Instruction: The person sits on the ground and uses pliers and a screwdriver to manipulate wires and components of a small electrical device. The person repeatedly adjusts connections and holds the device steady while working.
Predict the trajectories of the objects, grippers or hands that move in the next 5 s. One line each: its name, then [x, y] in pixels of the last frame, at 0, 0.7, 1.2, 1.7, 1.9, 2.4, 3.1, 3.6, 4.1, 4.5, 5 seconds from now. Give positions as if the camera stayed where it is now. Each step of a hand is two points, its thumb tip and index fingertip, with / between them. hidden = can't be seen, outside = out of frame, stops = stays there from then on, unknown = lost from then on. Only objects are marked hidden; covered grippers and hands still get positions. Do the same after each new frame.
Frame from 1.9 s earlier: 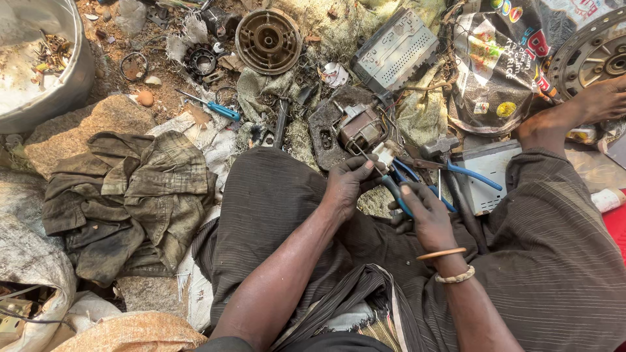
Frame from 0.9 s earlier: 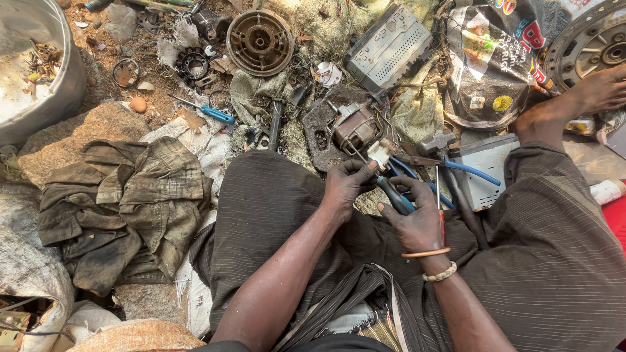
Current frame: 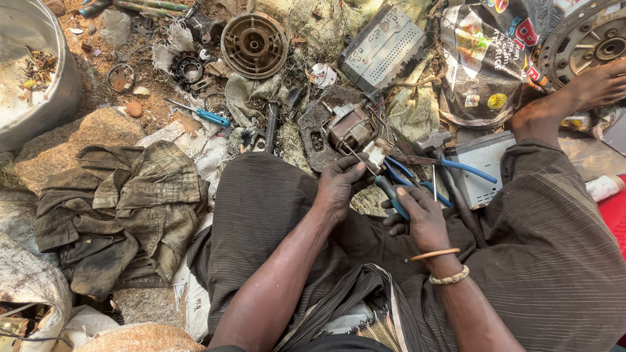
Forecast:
screwdriver with dark grey and blue handle: [384, 185] [383, 186] [381, 191] [406, 186] [414, 184] [440, 189] [445, 207] [416, 196] [404, 194] [420, 188] [426, 196]
small electric motor with wires and white plastic fitting: [352, 130] [353, 130] [351, 130] [353, 141] [353, 141] [353, 141] [353, 141] [381, 142] [360, 144] [357, 142] [366, 143]
left hand: [363, 164]/[367, 161] [365, 167]/[369, 163] [363, 163]/[369, 161] [347, 149]/[348, 155] [347, 150]/[352, 159] [386, 194]/[381, 201] [201, 223]/[181, 208] [382, 127]/[360, 114] [348, 119]/[348, 113] [367, 117]/[365, 116] [393, 144]/[376, 126]
right hand: [392, 196]/[392, 188] [389, 203]/[393, 190] [383, 205]/[390, 187] [400, 206]/[405, 192] [407, 203]/[412, 188] [429, 204]/[438, 189] [448, 198]/[440, 208] [406, 185]/[395, 192] [375, 186]/[385, 173] [404, 209]/[421, 183] [437, 210]/[439, 193]

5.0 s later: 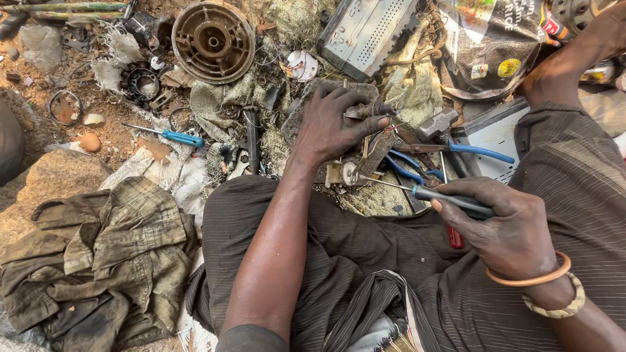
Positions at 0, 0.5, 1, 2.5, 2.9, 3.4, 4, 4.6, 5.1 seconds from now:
screwdriver with dark grey and blue handle: [428, 195] [426, 196] [427, 195] [428, 190] [425, 189] [424, 191] [425, 190] [420, 180] [415, 182]
right hand: [441, 210]/[443, 189] [442, 212]/[444, 192] [443, 213]/[445, 190] [427, 201]/[433, 182] [424, 198]/[429, 179] [428, 202]/[432, 184] [429, 201]/[431, 182] [419, 190]/[424, 172] [415, 198]/[422, 179]

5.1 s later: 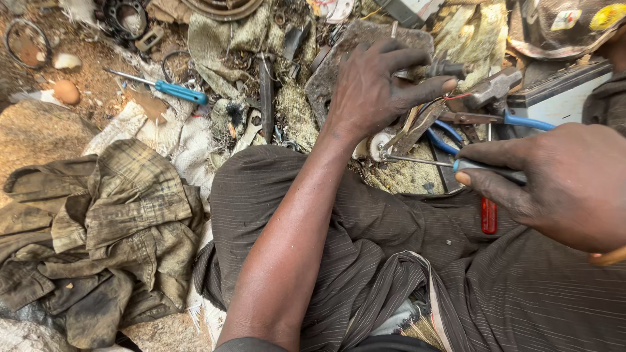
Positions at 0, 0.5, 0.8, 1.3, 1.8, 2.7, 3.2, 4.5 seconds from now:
screwdriver with dark grey and blue handle: [468, 167] [445, 165] [444, 167] [445, 158] [448, 150] [448, 159] [459, 156] outside
small electric motor with wires and white plastic fitting: [396, 97] [390, 97] [386, 96] [387, 92] [380, 89] [374, 86] [373, 84] [339, 63]
left hand: [451, 101]/[422, 63] [441, 95]/[414, 64] [440, 91]/[416, 55] [435, 99]/[411, 64] [424, 86]/[408, 53] [415, 81]/[401, 49] [366, 130]/[374, 115] [367, 146]/[380, 133]
right hand: [468, 187]/[475, 163] [463, 182]/[472, 161] [452, 173]/[453, 152] [454, 172]/[458, 140] [469, 165]/[491, 139] [476, 177]/[481, 143] [471, 173]/[486, 148] outside

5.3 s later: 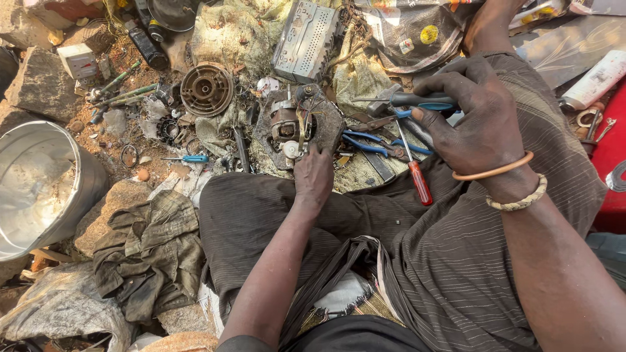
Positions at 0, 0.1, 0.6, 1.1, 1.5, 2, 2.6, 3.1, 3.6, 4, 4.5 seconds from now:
screwdriver with dark grey and blue handle: [402, 100] [402, 99] [408, 81] [412, 66] [478, 63] [512, 53] [457, 61] [453, 57] [456, 55] [449, 54] [437, 64]
small electric motor with wires and white plastic fitting: [287, 124] [287, 124] [287, 124] [287, 124] [287, 124] [287, 124] [294, 108] [298, 111] [303, 105] [305, 107] [298, 108]
left hand: [321, 160]/[323, 154] [321, 157]/[322, 154] [215, 217]/[208, 213] [248, 314]/[246, 296] [255, 349]/[252, 347] [260, 254]/[261, 246] [324, 141]/[322, 123] [311, 97]/[309, 77] [323, 97]/[311, 66] [327, 92]/[304, 80] [292, 89]/[287, 84]

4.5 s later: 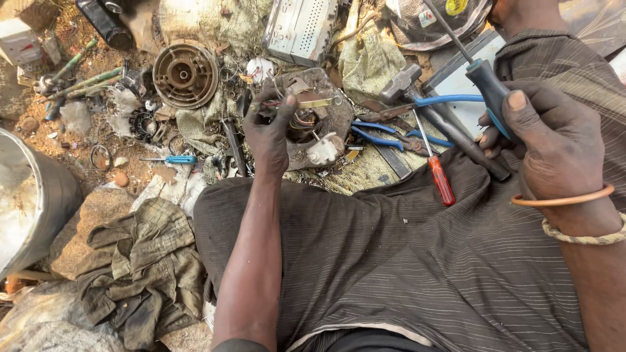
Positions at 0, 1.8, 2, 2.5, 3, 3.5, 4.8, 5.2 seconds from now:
screwdriver with dark grey and blue handle: [485, 80] hidden [491, 94] hidden hidden hidden [357, 153] [361, 152]
small electric motor with wires and white plastic fitting: [299, 117] [214, 207] [273, 151] [315, 130] [304, 114] [314, 118] [298, 117] [298, 113]
left hand: [293, 99]/[284, 88] [80, 350]/[19, 350] [278, 141]/[249, 109] [307, 114]/[310, 51] [307, 148]/[310, 88] [311, 138]/[321, 91] [328, 124]/[291, 92] [325, 124]/[290, 92]

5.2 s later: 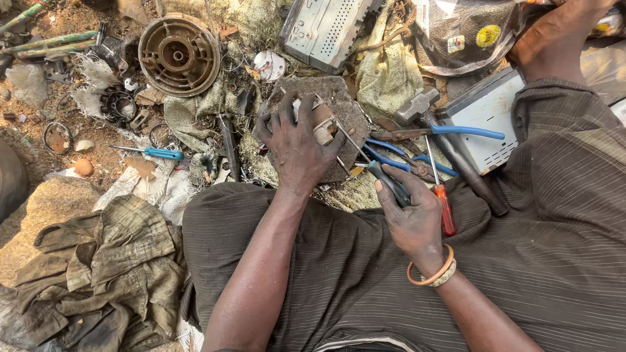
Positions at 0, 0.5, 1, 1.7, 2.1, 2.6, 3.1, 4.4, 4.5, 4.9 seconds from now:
screwdriver with dark grey and blue handle: [379, 174] [378, 173] [376, 176] [375, 174] [378, 167] [375, 157] [375, 172] [369, 168] [373, 168] [374, 160]
left hand: [341, 137]/[310, 99] [342, 138]/[312, 98] [345, 133]/[313, 97] [344, 140]/[306, 92] [347, 143]/[313, 95] [345, 141]/[300, 90] [341, 149]/[292, 97] [367, 153]/[371, 147] [371, 154]/[372, 146] [373, 156]/[374, 143]
right hand: [378, 187]/[384, 170] [377, 187]/[384, 169] [372, 189]/[380, 170] [387, 166]/[373, 169] [373, 170]/[382, 158] [369, 173]/[381, 159] [375, 168]/[369, 162] [381, 180]/[382, 174] [378, 188]/[394, 173] [380, 181]/[395, 168]

